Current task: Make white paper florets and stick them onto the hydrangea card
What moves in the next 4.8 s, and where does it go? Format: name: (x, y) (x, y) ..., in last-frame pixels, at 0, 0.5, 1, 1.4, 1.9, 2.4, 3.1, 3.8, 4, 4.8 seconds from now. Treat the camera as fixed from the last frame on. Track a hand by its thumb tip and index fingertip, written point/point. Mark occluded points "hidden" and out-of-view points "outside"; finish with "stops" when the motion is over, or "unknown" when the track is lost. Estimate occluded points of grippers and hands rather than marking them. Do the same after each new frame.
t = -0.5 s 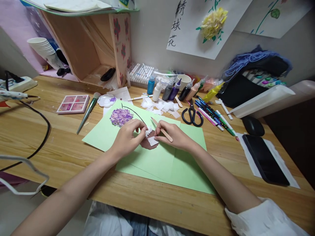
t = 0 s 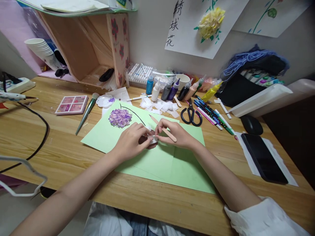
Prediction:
peach craft tweezers: (165, 130) (164, 131) (157, 134) (162, 133) (173, 126) (177, 129) (175, 140) (166, 132) (166, 128) (167, 133)
small white paper square: (153, 139) (151, 140) (151, 141) (148, 133) (149, 131) (153, 128) (153, 132) (148, 131) stops
left hand: (153, 138)/(151, 138) (154, 134)/(154, 141) (151, 135)/(150, 140) (143, 125)/(143, 129) (147, 128)/(148, 131) (148, 130)/(149, 133) (151, 131)/(148, 131) (139, 122)/(141, 121) stops
right hand: (157, 138)/(159, 134) (157, 139)/(162, 140) (156, 141)/(156, 147) (159, 140)/(160, 144) (159, 128)/(167, 125) (168, 121)/(167, 123) (172, 131)/(168, 144) (163, 122)/(161, 135) (162, 119)/(161, 133) (165, 124)/(162, 137)

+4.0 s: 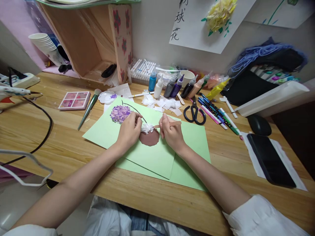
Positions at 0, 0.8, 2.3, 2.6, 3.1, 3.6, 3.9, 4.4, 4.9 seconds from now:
peach craft tweezers: (167, 125) (169, 130) (170, 126) (169, 124) (182, 123) (181, 121) (178, 122) (174, 126) (171, 125)
small white paper square: (175, 121) (175, 121) hidden hidden (175, 125) (157, 126) (153, 126) (155, 137) (155, 136)
left hand: (140, 119)/(143, 119) (140, 119)/(143, 120) (140, 119)/(142, 121) (140, 119)/(143, 120) (139, 119)/(142, 120) (148, 125)/(149, 123) (147, 124)/(147, 128) (154, 135)/(154, 137) (152, 132)/(152, 133)
right hand: (163, 116)/(162, 130) (167, 121)/(163, 135) (169, 115)/(165, 129) (167, 115)/(163, 128) (175, 125)/(177, 124) (164, 124)/(171, 121) (166, 117)/(167, 121) (173, 114)/(166, 131) (167, 115)/(161, 128)

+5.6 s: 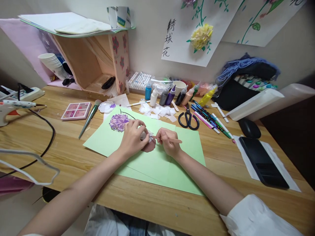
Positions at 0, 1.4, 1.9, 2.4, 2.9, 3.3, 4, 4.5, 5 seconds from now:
peach craft tweezers: (167, 139) (164, 133) (166, 130) (165, 132) (166, 136) (165, 134) (168, 144) (165, 136) (166, 134)
small white paper square: hidden hidden (159, 122) (149, 134) (144, 144) (148, 140) (149, 138) (149, 134) (147, 133)
left hand: (148, 134)/(147, 134) (140, 127)/(142, 126) (139, 128)/(141, 127) (146, 131)/(147, 131) (142, 138)/(142, 142) (144, 137)/(144, 139) (146, 135)/(144, 137) (141, 128)/(140, 132) (134, 124)/(136, 122)
right hand: (162, 130)/(159, 143) (161, 123)/(158, 138) (160, 126)/(159, 126) (153, 131)/(157, 129) (164, 126)/(159, 143) (160, 125)/(154, 139) (160, 135)/(160, 148) (157, 129)/(157, 142) (161, 124)/(157, 139)

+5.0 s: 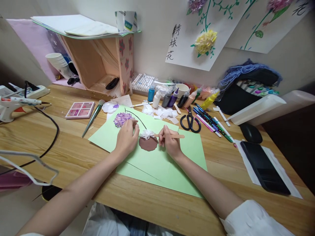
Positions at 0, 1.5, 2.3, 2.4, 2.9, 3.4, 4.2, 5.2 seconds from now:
peach craft tweezers: (168, 136) (163, 139) (165, 143) stops
left hand: (137, 125)/(139, 122) (147, 134)/(147, 135) (151, 136)/(152, 140) (151, 136)/(152, 140) (152, 136)/(152, 138) (151, 139)/(151, 141) (150, 138)/(151, 140) (150, 140)/(149, 143)
right hand: (164, 126)/(160, 140) (151, 136)/(154, 137) (156, 140)/(157, 141) (155, 141)/(156, 142) (154, 142)/(155, 143) (153, 141)/(156, 142) (153, 141)/(154, 144) (153, 141)/(157, 143)

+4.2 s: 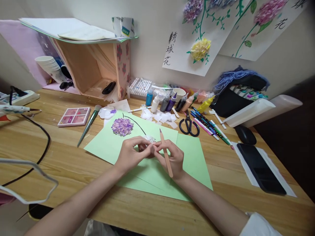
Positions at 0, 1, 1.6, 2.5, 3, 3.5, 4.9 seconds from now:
peach craft tweezers: (166, 154) (167, 152) (168, 151) (168, 152) (169, 152) (172, 147) (169, 149)
right hand: (155, 149)/(157, 152) (155, 149)/(159, 151) (156, 148)/(161, 150) (156, 148)/(160, 152) (157, 149)/(161, 152) (160, 146)/(166, 143) (157, 147)/(162, 146)

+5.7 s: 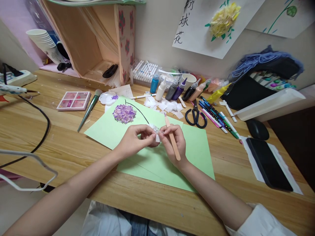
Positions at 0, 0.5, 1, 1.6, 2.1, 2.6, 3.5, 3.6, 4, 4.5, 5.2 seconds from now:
peach craft tweezers: (173, 138) (173, 138) (174, 138) (170, 141) (176, 138) (173, 135) (176, 138) (177, 136) (185, 127) (172, 141) (180, 150)
small white paper square: (157, 137) (158, 137) (158, 135) (156, 133) (157, 132) (155, 132) (156, 133) (155, 132) (153, 131) (155, 141) (153, 137)
small white paper square: hidden hidden hidden hidden hidden hidden hidden (159, 132) (170, 121) stops
left hand: (158, 136)/(156, 139) (159, 137)/(158, 139) (156, 135)/(155, 138) (155, 136)/(153, 138) (153, 135)/(152, 137) (153, 135)/(152, 136) (155, 130)/(152, 137) (154, 129)/(151, 136) (154, 128)/(151, 135) (156, 143)/(155, 145) (150, 136)/(148, 138)
right hand: (161, 135)/(166, 135) (161, 135)/(166, 134) (161, 135)/(168, 134) (157, 138)/(163, 138) (163, 132)/(170, 132) (160, 131)/(167, 130) (162, 133)/(170, 133) (163, 132)/(172, 133) (175, 120)/(183, 121) (158, 139)/(165, 140) (176, 137)/(166, 151)

